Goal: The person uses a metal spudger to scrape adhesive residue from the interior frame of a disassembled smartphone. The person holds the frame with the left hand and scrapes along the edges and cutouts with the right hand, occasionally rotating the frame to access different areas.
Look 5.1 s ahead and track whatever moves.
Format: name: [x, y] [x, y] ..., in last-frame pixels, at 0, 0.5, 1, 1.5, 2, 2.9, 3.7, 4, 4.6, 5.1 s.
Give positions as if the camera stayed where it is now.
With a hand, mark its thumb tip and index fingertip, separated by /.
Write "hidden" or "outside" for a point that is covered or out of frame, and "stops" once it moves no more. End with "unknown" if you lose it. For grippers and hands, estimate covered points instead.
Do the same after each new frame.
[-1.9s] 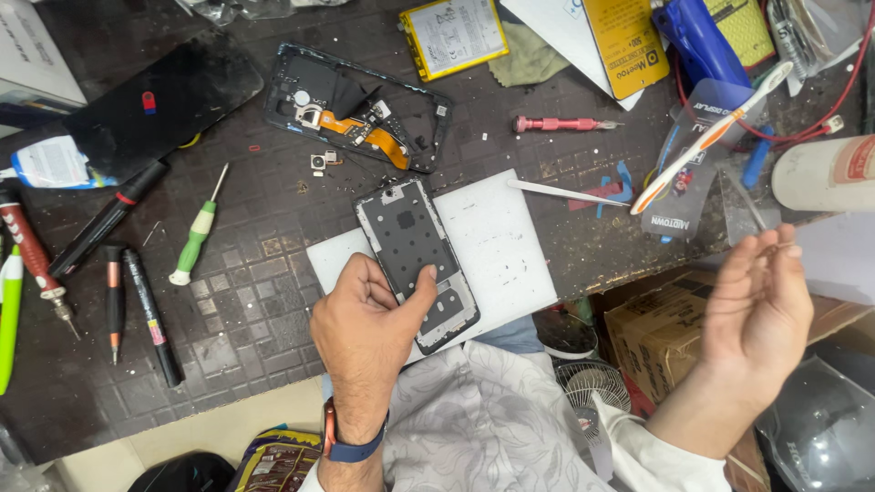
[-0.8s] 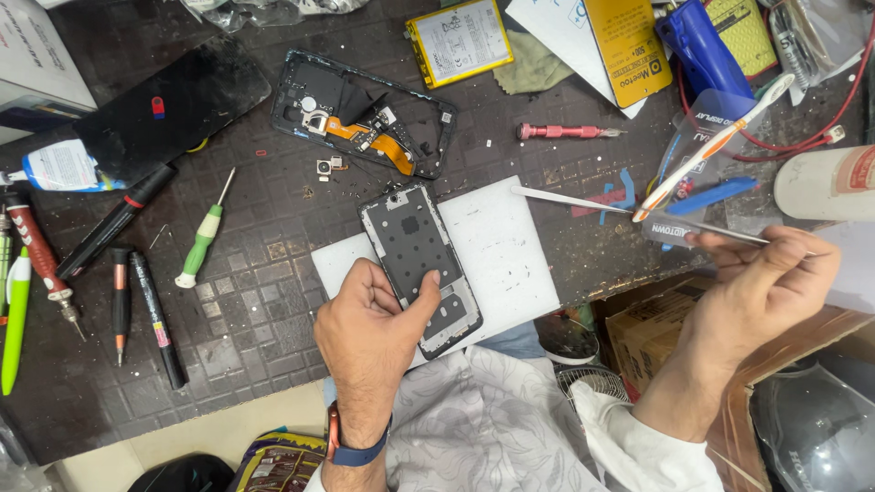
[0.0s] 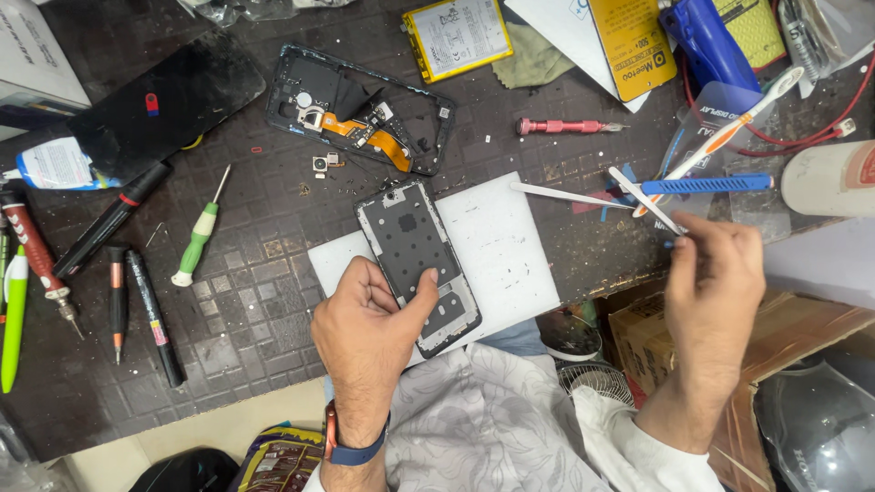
metal tweezers-like spudger: [651, 204] [667, 215] [802, 205] [789, 176] [778, 151] [654, 179] [566, 347] [549, 356] [538, 372] [532, 370]
blue utility knife: [704, 184] [692, 186] [770, 182] [800, 147] [717, 208] [653, 149] stops
silver tweezers: [566, 195] [566, 195] [566, 195] [566, 195] [566, 195] [593, 149] stops
right hand: [688, 244]/[691, 221] [665, 226]/[679, 231] [763, 216]/[833, 189] [864, 179]/[860, 179] [736, 175]/[765, 154] [652, 198]/[648, 169] [508, 322]/[527, 313] [498, 331]/[518, 323] [490, 331]/[506, 330] [488, 326]/[501, 329]

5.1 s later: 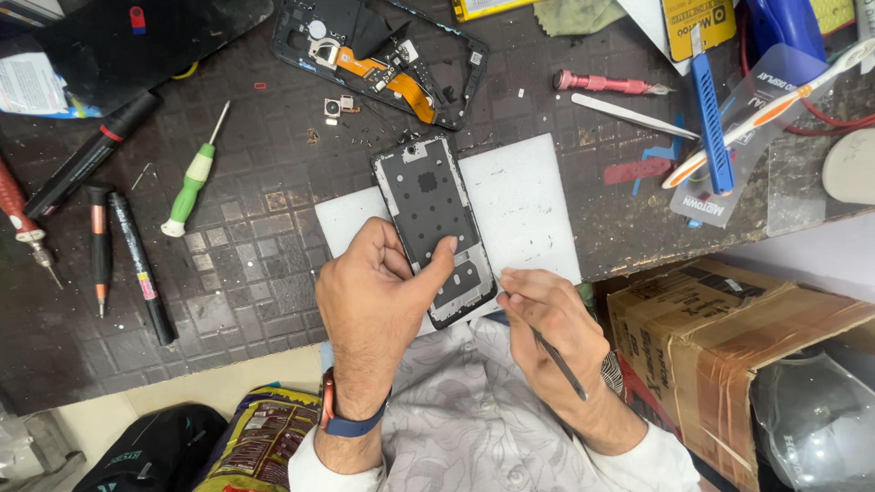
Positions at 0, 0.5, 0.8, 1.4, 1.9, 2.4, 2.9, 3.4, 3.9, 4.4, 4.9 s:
metal tweezers-like spudger: [551, 350] [552, 352] [553, 356] [545, 340] [539, 346] [534, 339] [535, 325] [547, 328] [544, 328] [538, 338] [532, 347]
right hand: [505, 299]/[521, 305] [503, 297]/[524, 305] [502, 300]/[523, 304] [494, 282]/[516, 292] [491, 280]/[514, 295] [492, 272]/[513, 295] [491, 268]/[517, 284] [505, 287]/[525, 289] [502, 285]/[524, 289] [497, 287]/[517, 297] [495, 287]/[512, 305]

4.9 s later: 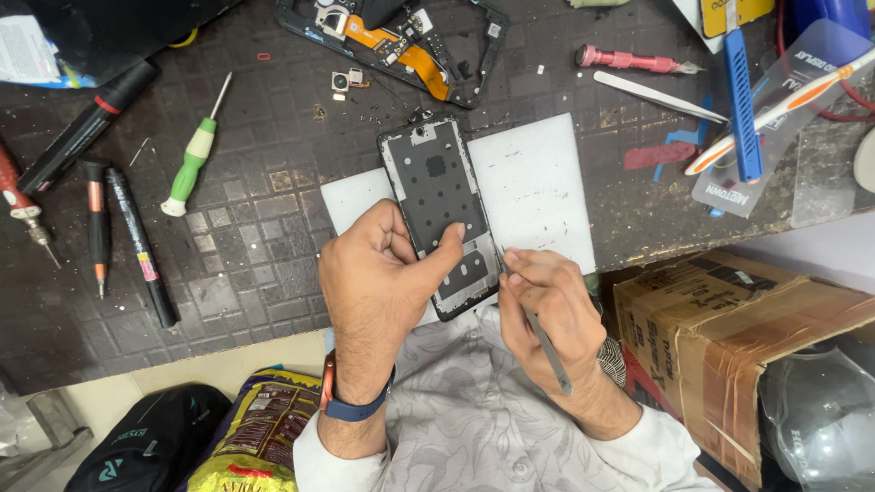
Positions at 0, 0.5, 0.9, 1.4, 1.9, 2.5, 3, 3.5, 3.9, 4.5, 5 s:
metal tweezers-like spudger: [540, 333] [539, 320] [538, 319] [537, 315] [518, 260] [492, 240] [498, 226] [545, 216] [512, 224] [484, 231] [481, 228]
left hand: [456, 227]/[408, 260] [456, 230]/[408, 260] [456, 230]/[407, 261] [454, 233]/[406, 261] [455, 238]/[417, 247] [483, 252]/[443, 274] [483, 253]/[447, 273] [463, 246]/[442, 243] [464, 245]/[442, 249] [468, 244]/[432, 265] [467, 241]/[429, 265]
right hand: [503, 271]/[520, 290] [504, 268]/[521, 283] [503, 264]/[520, 281] [503, 263]/[518, 275] [498, 253]/[505, 238] [495, 251]/[508, 237] [499, 247]/[517, 225] [538, 242]/[537, 241] [503, 242]/[514, 229] [491, 246]/[505, 234] [488, 244]/[503, 235]

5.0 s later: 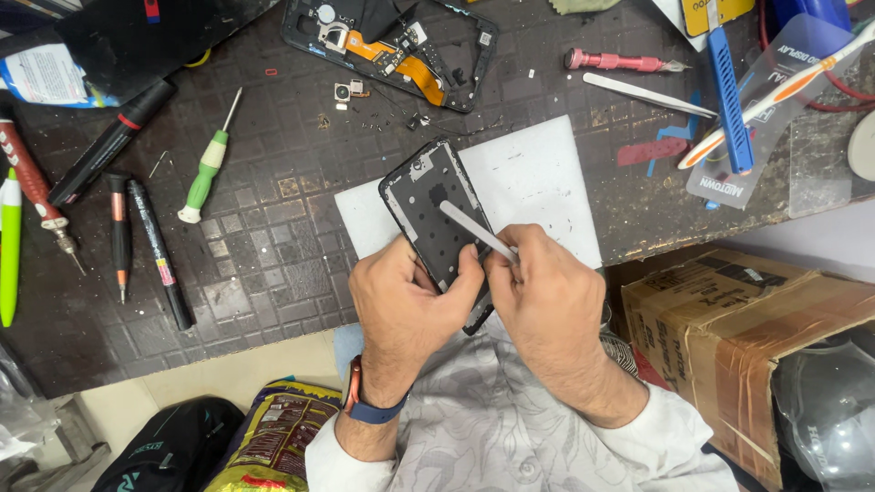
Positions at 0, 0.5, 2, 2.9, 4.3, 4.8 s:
metal tweezers-like spudger: [485, 235] [495, 224] [549, 229] [541, 241] [538, 238] [547, 236]
left hand: [472, 248]/[436, 272] [472, 240]/[438, 260] [461, 246]/[435, 262] [461, 249]/[436, 258] [440, 235]/[383, 217] unknown
right hand: [493, 251]/[507, 241] [497, 241]/[510, 228] [539, 241]/[546, 267] [527, 244]/[537, 267] [528, 242]/[531, 255] [531, 243]/[542, 267]

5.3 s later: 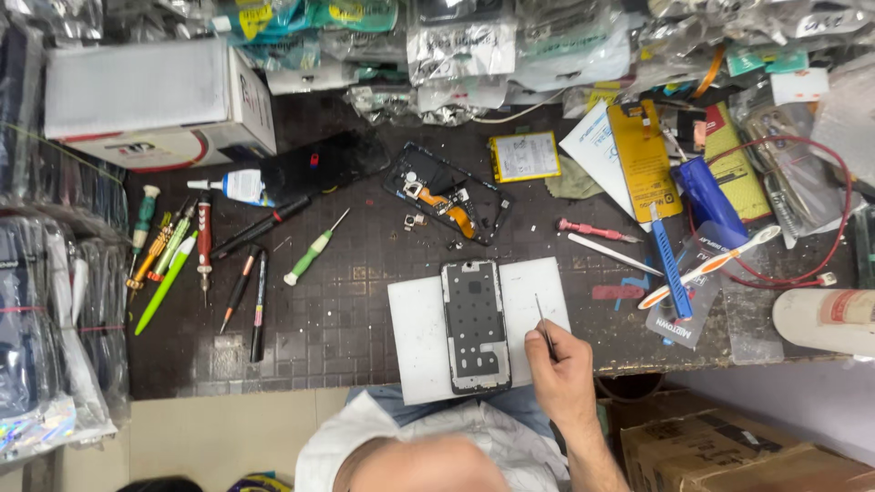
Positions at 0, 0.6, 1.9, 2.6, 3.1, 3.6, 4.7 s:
metal tweezers-like spudger: [545, 329] [595, 315] [618, 298] [630, 383] [662, 383] [630, 280] [603, 277]
right hand: [531, 330]/[537, 356] [576, 324]/[567, 341] [596, 308]/[586, 329] [624, 393]/[623, 408] [645, 401]/[639, 414] [614, 283]/[602, 290] [588, 277]/[593, 300]

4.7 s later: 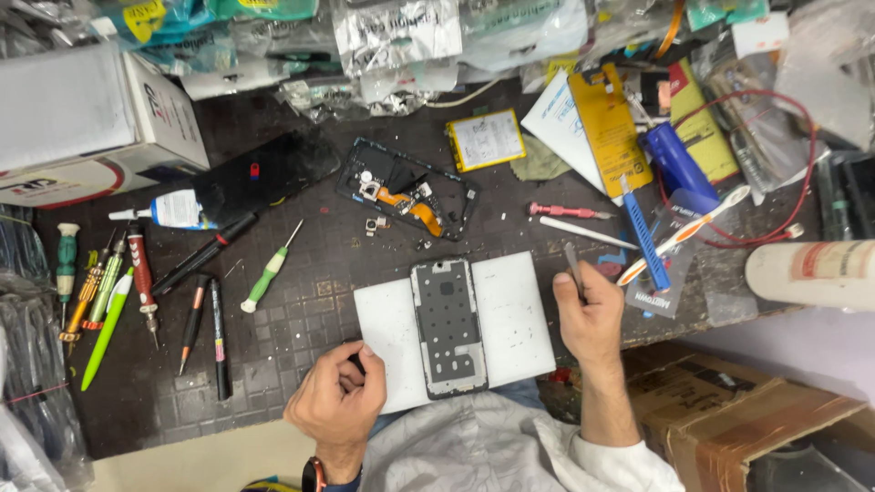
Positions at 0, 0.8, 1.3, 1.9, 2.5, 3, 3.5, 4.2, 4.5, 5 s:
black and silver phone frame: [448, 328] [448, 328] [449, 328] [448, 324] [426, 323] [404, 354] [402, 365] stops
metal tweezers-like spudger: [576, 272] [582, 267] [583, 263] [584, 261] [583, 262] [608, 275] [606, 329] [528, 409] [524, 409] [506, 424]
left hand: [362, 347]/[356, 347] [368, 349]/[360, 349] [496, 349]/[409, 290] [490, 335]/[403, 280] [471, 329]/[403, 301] [404, 346]/[384, 317] [431, 358]/[388, 330] [422, 352]/[386, 325] stops
right hand: [560, 274]/[569, 297] [567, 274]/[561, 292] [569, 274]/[562, 291] [572, 276]/[563, 295] [571, 275]/[561, 293] [602, 273]/[581, 284] [577, 323]/[571, 313] [491, 395]/[500, 381] [488, 394]/[497, 380] [476, 393]/[482, 387]

